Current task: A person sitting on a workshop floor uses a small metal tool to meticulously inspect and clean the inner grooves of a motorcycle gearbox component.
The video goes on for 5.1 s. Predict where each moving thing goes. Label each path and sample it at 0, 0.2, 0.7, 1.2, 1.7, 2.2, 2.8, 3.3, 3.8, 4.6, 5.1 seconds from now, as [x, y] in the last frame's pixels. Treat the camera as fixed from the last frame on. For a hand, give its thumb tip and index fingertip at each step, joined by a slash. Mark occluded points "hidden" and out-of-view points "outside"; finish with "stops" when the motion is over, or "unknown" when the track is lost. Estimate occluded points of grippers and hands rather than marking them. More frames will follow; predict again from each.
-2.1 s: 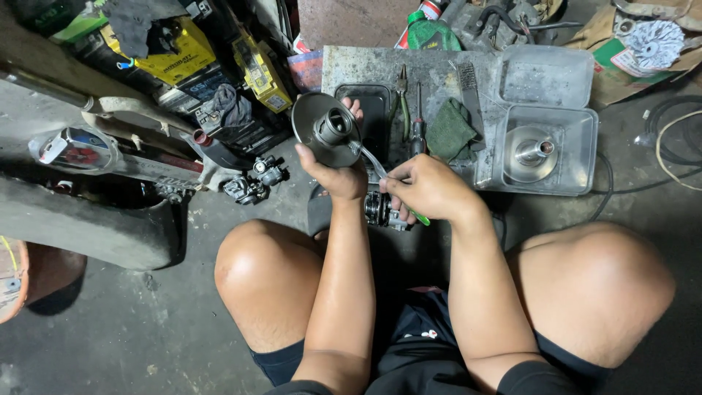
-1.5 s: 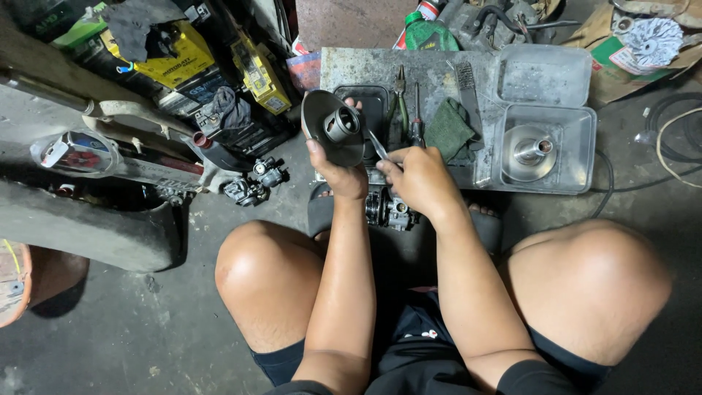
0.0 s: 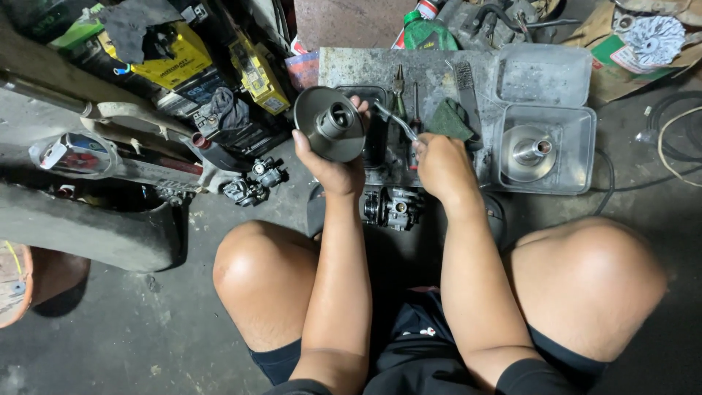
left hand: [286, 132]/[337, 100] [282, 131]/[325, 98] [284, 131]/[323, 100] [276, 133]/[326, 101] [294, 121]/[351, 106] [284, 123]/[334, 101] [281, 135]/[310, 99] [273, 142]/[302, 99] [288, 141]/[309, 109] [294, 134]/[313, 102] [319, 131]/[308, 99]
right hand: [417, 146]/[415, 147] [416, 144]/[412, 138] [405, 144]/[404, 141] [410, 125]/[415, 124] [400, 134]/[405, 131] [401, 135]/[411, 132] [399, 159]/[402, 157] [378, 174]/[379, 169] [393, 165]/[397, 161] [403, 149]/[412, 146] [396, 173]/[404, 173]

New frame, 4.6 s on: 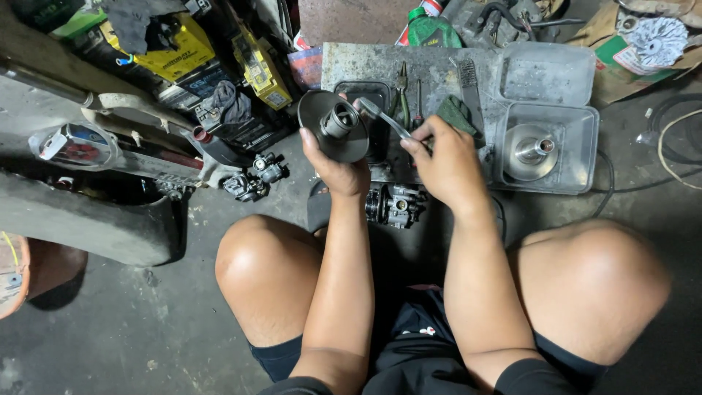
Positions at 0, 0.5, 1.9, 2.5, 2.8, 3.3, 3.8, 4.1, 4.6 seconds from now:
left hand: [297, 130]/[317, 98] [323, 128]/[312, 95] [311, 131]/[313, 98] [324, 128]/[323, 92] [309, 134]/[325, 101] [296, 132]/[336, 94] [303, 137]/[338, 98] [331, 134]/[324, 91] [353, 131]/[335, 88]
right hand: [406, 146]/[416, 143] [399, 171]/[407, 171] [395, 149]/[406, 148] [401, 162]/[408, 163] [393, 148]/[401, 145] [407, 182]/[408, 177] [394, 182]/[399, 177] [389, 168]/[398, 170] [413, 152]/[425, 154]

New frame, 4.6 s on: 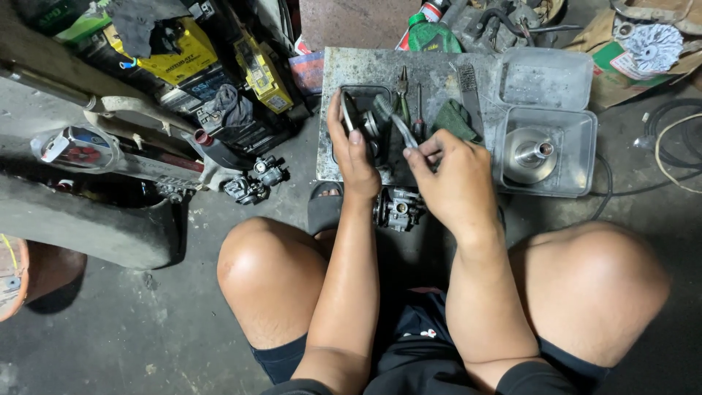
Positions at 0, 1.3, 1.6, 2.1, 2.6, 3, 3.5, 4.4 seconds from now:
left hand: [353, 132]/[336, 89] [351, 100]/[345, 69] [344, 104]/[334, 76] [334, 104]/[325, 84] [342, 106]/[334, 94] [333, 107]/[333, 99] [322, 105]/[337, 97] [298, 123]/[331, 117]
right hand: [413, 154]/[425, 156] [425, 138]/[433, 138] [416, 151]/[422, 147] [415, 158]/[421, 155] [425, 158]/[429, 153] [410, 161]/[407, 151] [406, 153]/[405, 146] [425, 146]/[418, 139]

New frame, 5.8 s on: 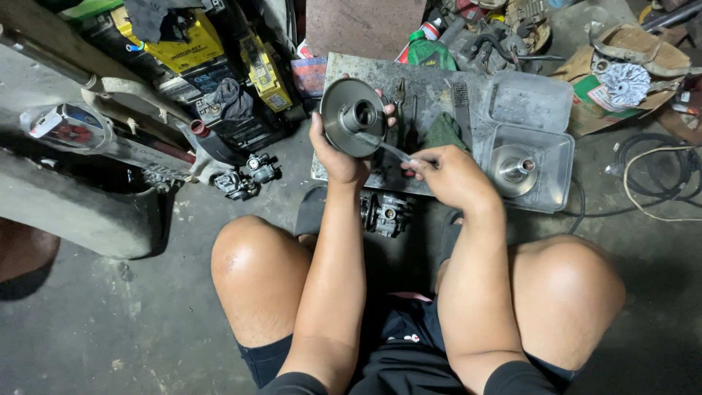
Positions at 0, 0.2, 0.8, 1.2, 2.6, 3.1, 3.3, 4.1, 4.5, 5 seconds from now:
left hand: [305, 111]/[351, 87] [308, 111]/[349, 88] [345, 103]/[382, 119] [348, 107]/[385, 122] [334, 116]/[344, 85] [315, 107]/[340, 90] [314, 110]/[336, 89] [330, 127]/[319, 74] [337, 123]/[329, 77] [316, 116]/[307, 81]
right hand: [413, 164]/[407, 165] [420, 152]/[414, 152] [425, 141]/[423, 137] [422, 140]/[418, 138] [406, 153]/[403, 147] [403, 148]/[396, 145] [399, 159]/[395, 156] [386, 189]/[383, 198] [380, 174]/[380, 190] [391, 182]/[389, 194]

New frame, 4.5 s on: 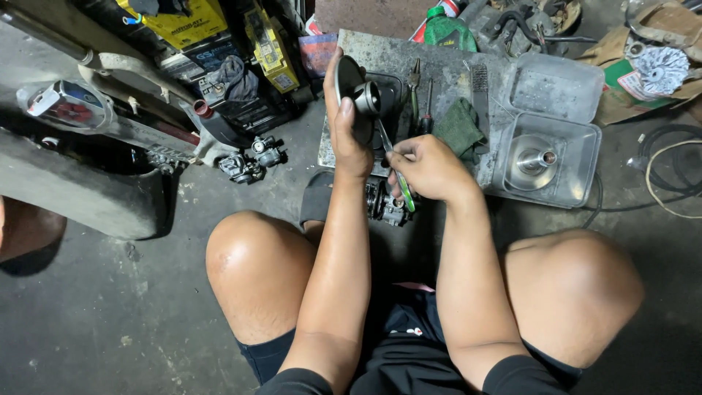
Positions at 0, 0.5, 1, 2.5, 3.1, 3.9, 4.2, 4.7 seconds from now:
left hand: [349, 104]/[342, 52] [326, 95]/[317, 56] [338, 98]/[332, 57] [304, 102]/[338, 60] [307, 104]/[339, 60] [308, 87]/[372, 77] [332, 86]/[358, 61] [329, 90]/[341, 58]
right hand: [393, 159]/[391, 176] [404, 168]/[401, 181] [388, 157]/[388, 164] [428, 155]/[415, 152] [425, 163]/[410, 165] [426, 150]/[424, 147] [425, 147]/[424, 144] [426, 163]/[419, 172]

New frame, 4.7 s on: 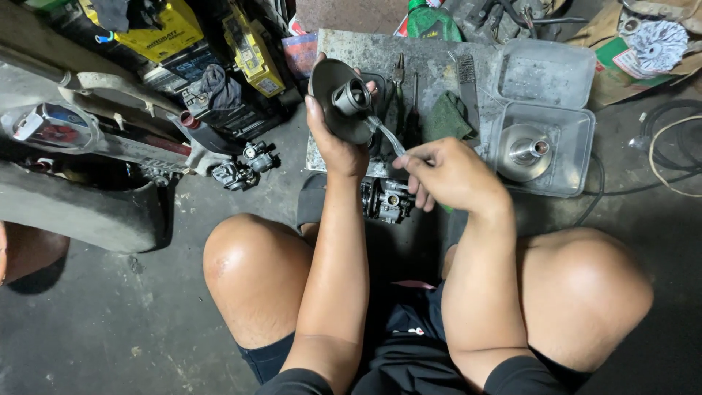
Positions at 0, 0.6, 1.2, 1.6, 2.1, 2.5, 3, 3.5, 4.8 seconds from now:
left hand: [305, 94]/[315, 61] [311, 96]/[329, 56] [299, 102]/[319, 59] [305, 92]/[338, 70] [293, 87]/[336, 70] [320, 83]/[360, 77] [345, 89]/[389, 93] [320, 98]/[340, 58] [310, 101]/[320, 56]
right hand: [410, 161]/[404, 170] [395, 143]/[396, 138] [401, 159]/[393, 166] [407, 145]/[407, 146] [431, 139]/[425, 141] [422, 131]/[421, 129] [430, 118]/[428, 109] [414, 158]/[416, 157] [403, 148]/[399, 156]

